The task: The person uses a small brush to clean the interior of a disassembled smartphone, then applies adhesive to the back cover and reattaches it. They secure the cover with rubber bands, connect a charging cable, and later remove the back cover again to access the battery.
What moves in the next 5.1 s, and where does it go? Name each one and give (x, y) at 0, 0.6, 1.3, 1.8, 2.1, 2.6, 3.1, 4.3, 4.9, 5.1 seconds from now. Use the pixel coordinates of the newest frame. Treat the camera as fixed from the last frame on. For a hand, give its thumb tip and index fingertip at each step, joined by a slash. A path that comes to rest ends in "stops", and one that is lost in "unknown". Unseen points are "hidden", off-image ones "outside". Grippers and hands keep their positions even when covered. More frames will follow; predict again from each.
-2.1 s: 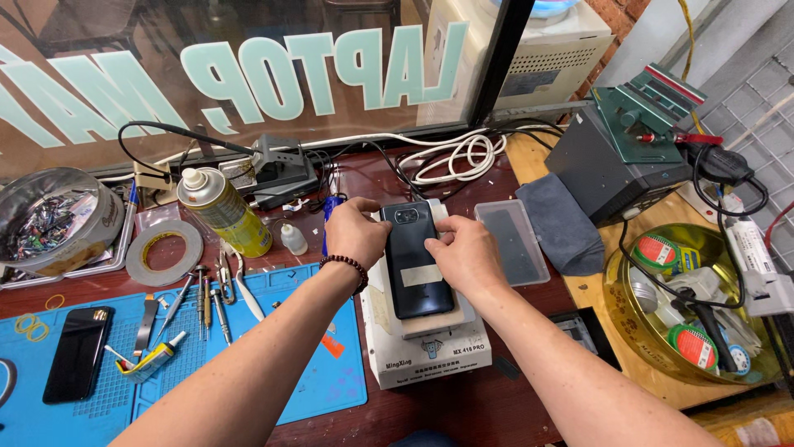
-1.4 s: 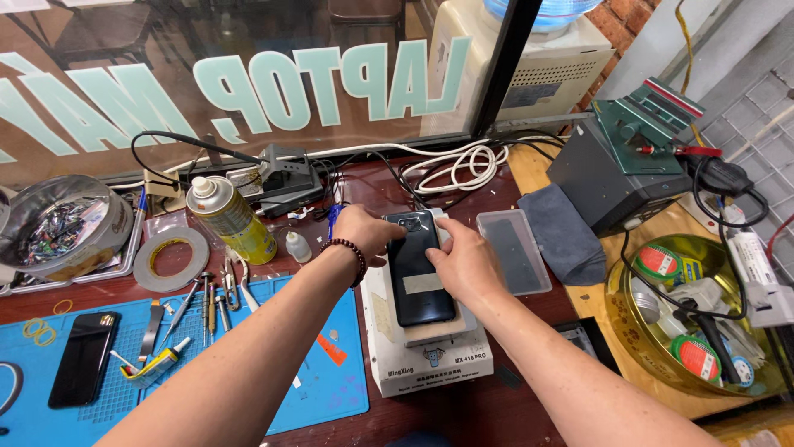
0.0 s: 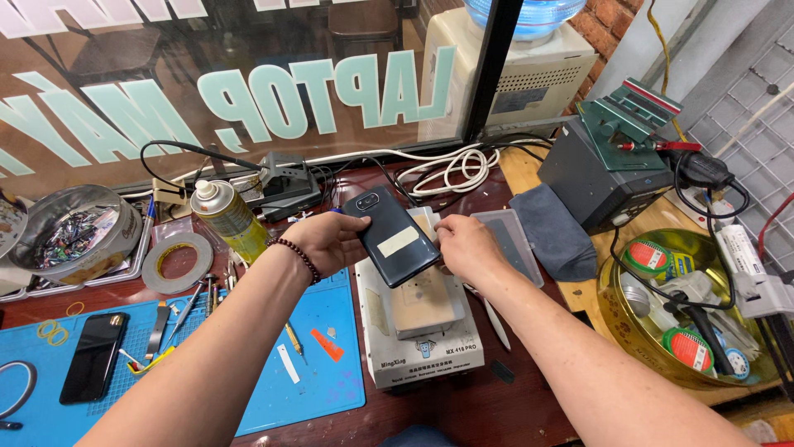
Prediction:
dark blue smartphone with tape label: (392, 236) (393, 219) (264, 253) (15, 375) outside outside outside outside outside outside
yellow rubber band: (57, 335) (57, 335) (57, 335) (57, 335) (75, 328) (99, 319) (120, 310) outside outside outside
left hand: (366, 218)/(369, 219) (379, 208)/(382, 202) (266, 291)/(265, 282) outside/(9, 342) outside outside outside outside outside outside
right hand: (441, 227)/(439, 227) (418, 224)/(413, 226) (273, 246)/(273, 246) (11, 361)/(17, 360) outside outside (103, 325)/(112, 316) outside outside outside

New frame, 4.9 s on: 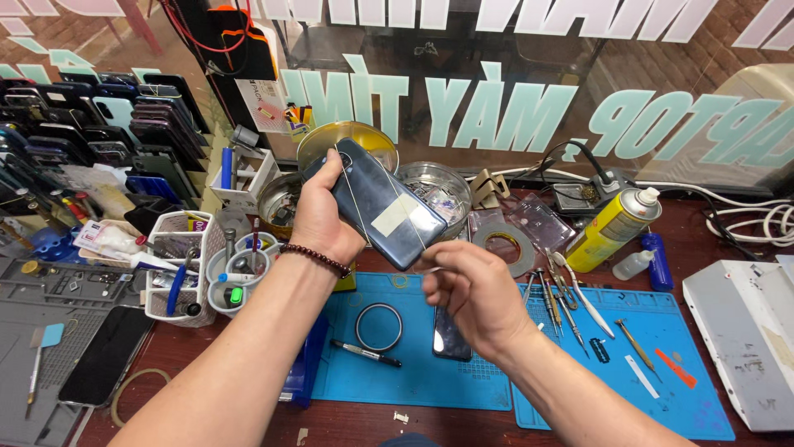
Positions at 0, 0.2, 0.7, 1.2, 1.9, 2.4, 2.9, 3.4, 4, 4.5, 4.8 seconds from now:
dark blue smartphone with tape label: (378, 205) (392, 224) (414, 251) (411, 241) (413, 249) (346, 257) (313, 291) (352, 280) (373, 258) (365, 214) (368, 220)
yellow rubber band: (378, 209) (393, 224) (416, 250) (409, 241) (415, 246) (346, 258) (314, 292) (353, 281) (373, 258) (366, 214) (369, 220)
yellow rubber band: (399, 281) (399, 281) (399, 281) (399, 281) (399, 281) (399, 281) (395, 277) (398, 221) (380, 210) (361, 211) (364, 216)
left hand: (330, 149)/(359, 151) (360, 161)/(384, 167) (396, 195)/(406, 188) (367, 181)/(378, 173) (365, 199)/(385, 195) (319, 225)/(332, 219) (283, 258)/(293, 254) (337, 240)/(343, 240) (363, 206)/(375, 199) (325, 180)/(345, 174) (343, 202)/(361, 204)
right hand: (442, 255)/(427, 251) (440, 221)/(429, 216) (419, 199)/(413, 181) (403, 223)/(416, 199) (425, 218)/(419, 224) (420, 245)/(428, 252) (401, 286)/(403, 284) (404, 221)/(409, 221) (402, 228)/(401, 226) (425, 230)/(397, 236) (401, 248)/(384, 241)

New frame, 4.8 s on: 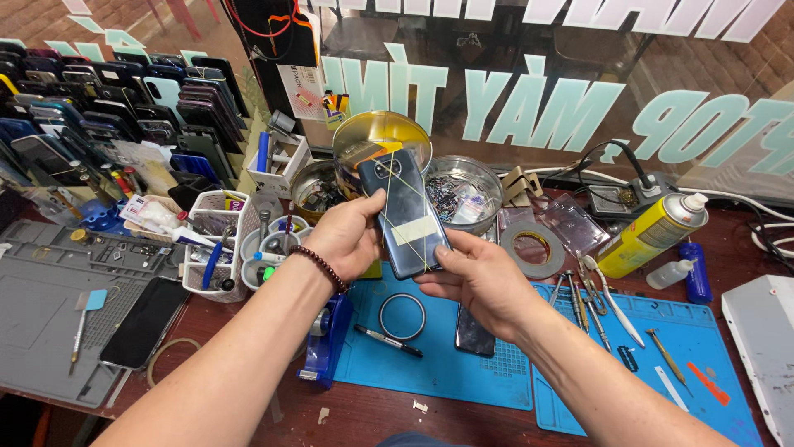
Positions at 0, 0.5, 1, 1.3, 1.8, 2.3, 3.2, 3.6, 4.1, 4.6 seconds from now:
dark blue smartphone with tape label: (403, 214) (411, 226) (406, 207) (408, 208) (393, 203) (285, 182) (66, 158) outside outside outside
yellow rubber band: (403, 214) (411, 226) (406, 207) (408, 208) (393, 203) (285, 182) (66, 158) outside outside outside
yellow rubber band: (402, 209) (408, 228) (411, 205) (409, 207) (394, 200) (255, 177) (24, 153) outside outside outside
left hand: (379, 194)/(396, 197) (393, 222)/(399, 222) (392, 188)/(422, 202) (405, 211)/(420, 219) (386, 210)/(398, 216) (290, 195)/(303, 202) (75, 201)/(88, 204) outside outside outside
right hand: (437, 243)/(418, 235) (446, 205)/(425, 208) (445, 217)/(433, 209) (445, 214)/(434, 205) (432, 212)/(418, 201) (297, 207)/(302, 184) (77, 165)/(85, 172) outside outside outside

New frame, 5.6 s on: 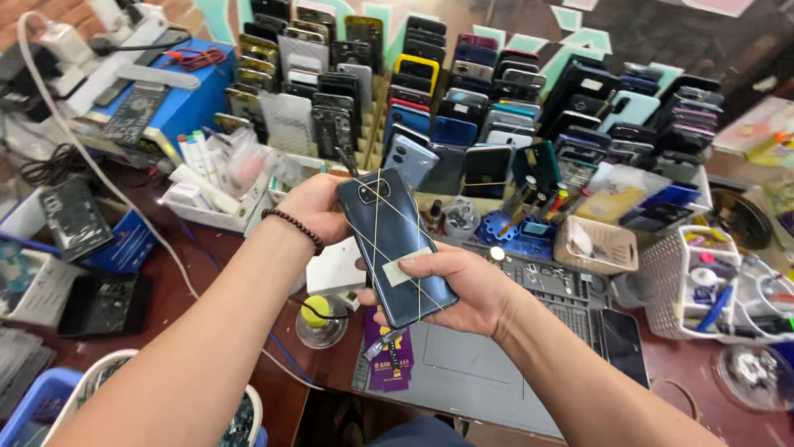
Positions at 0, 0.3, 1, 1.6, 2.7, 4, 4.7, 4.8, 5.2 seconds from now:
dark blue smartphone with tape label: (396, 248) (502, 232) (551, 187) (556, 173) (544, 166) (413, 160) (345, 170) (335, 174) (337, 184)
yellow rubber band: (396, 248) (502, 232) (551, 187) (556, 173) (544, 166) (413, 160) (369, 205) (365, 209) (339, 235)
yellow rubber band: (393, 245) (501, 228) (549, 184) (555, 170) (542, 164) (410, 158) (392, 195) (391, 198) (380, 219)
black multi-head charging cable: (310, 308) (379, 285) (456, 291) (522, 218) (468, 294) (382, 274) (368, 297) (369, 297) (390, 298)
left hand: (366, 176)/(379, 176) (407, 213)/(415, 222) (523, 224)/(516, 248) (524, 222)/(499, 240) (515, 219)/(493, 228) (399, 202)/(382, 218) (321, 145)/(342, 173) (323, 152)/(340, 171) (332, 181)/(336, 167)
right hand: (410, 261)/(377, 247) (536, 210)/(474, 216) (583, 161)/(544, 160) (568, 150)/(529, 154) (545, 150)/(507, 154) (416, 130)/(384, 155) (349, 157)/(333, 173) (343, 170)/(336, 162) (359, 181)/(354, 154)

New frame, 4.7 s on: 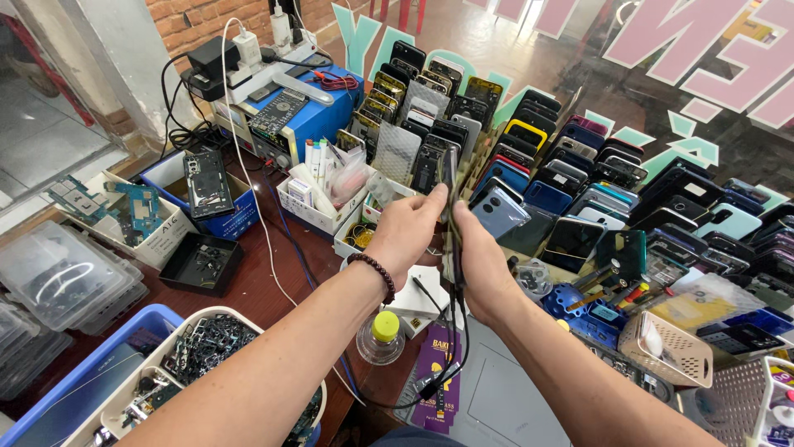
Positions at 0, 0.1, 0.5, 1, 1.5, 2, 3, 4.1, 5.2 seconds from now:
dark blue smartphone with tape label: (452, 217) (441, 218) (438, 226) (470, 232) (517, 250) (522, 261) (447, 186) (738, 367) outside
yellow rubber band: (465, 254) (459, 257) (427, 273) (460, 286) (506, 303) (512, 311) (464, 160) (753, 373) outside
yellow rubber band: (489, 251) (487, 254) (470, 270) (446, 185) (498, 198) (552, 313) (449, 222) (753, 368) outside
black multi-head charging cable: (452, 341) (452, 342) (464, 348) (480, 359) (502, 370) (503, 378) (498, 371) (474, 414) (474, 414)
left hand: (440, 191)/(448, 218) (440, 197)/(445, 216) (433, 223)/(437, 211) (459, 207)/(479, 218) (497, 222)/(514, 234) (478, 210)/(516, 229) (442, 184)/(440, 179) (678, 323)/(685, 327) outside
right hand: (460, 207)/(436, 216) (451, 217)/(441, 207) (462, 230)/(460, 205) (484, 247)/(498, 213) (526, 263)/(536, 230) (529, 271)/(529, 242) (518, 305)/(517, 281) (693, 391)/(668, 379) outside

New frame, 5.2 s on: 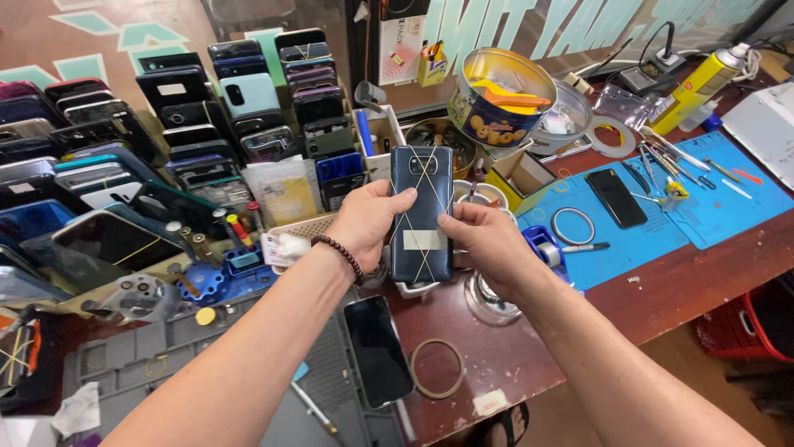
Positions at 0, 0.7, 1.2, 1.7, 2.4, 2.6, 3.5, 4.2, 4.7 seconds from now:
dark blue smartphone with tape label: (422, 214) (456, 311) (433, 330) (499, 322) (499, 322) (499, 322) hidden hidden hidden
yellow rubber band: (422, 214) (463, 310) (438, 329) (467, 320) (519, 303) (519, 303) hidden hidden hidden
yellow rubber band: (421, 210) (461, 307) (435, 326) (464, 317) (517, 300) (517, 300) hidden hidden hidden
black smartphone with loose screen: (615, 199) (615, 199) (615, 199) (615, 199) (580, 201) (587, 204) outside outside outside
left hand: (412, 191)/(418, 191) (424, 295)/(425, 292) (407, 320)/(408, 325) (546, 248)/(530, 264) (553, 202)/(540, 216) (566, 214)/(558, 218) outside outside outside
right hand: (440, 216)/(431, 221) (513, 239)/(491, 236) (519, 233)/(505, 234) (587, 199)/(566, 197) (605, 206)/(583, 196) (615, 203)/(590, 197) outside outside outside

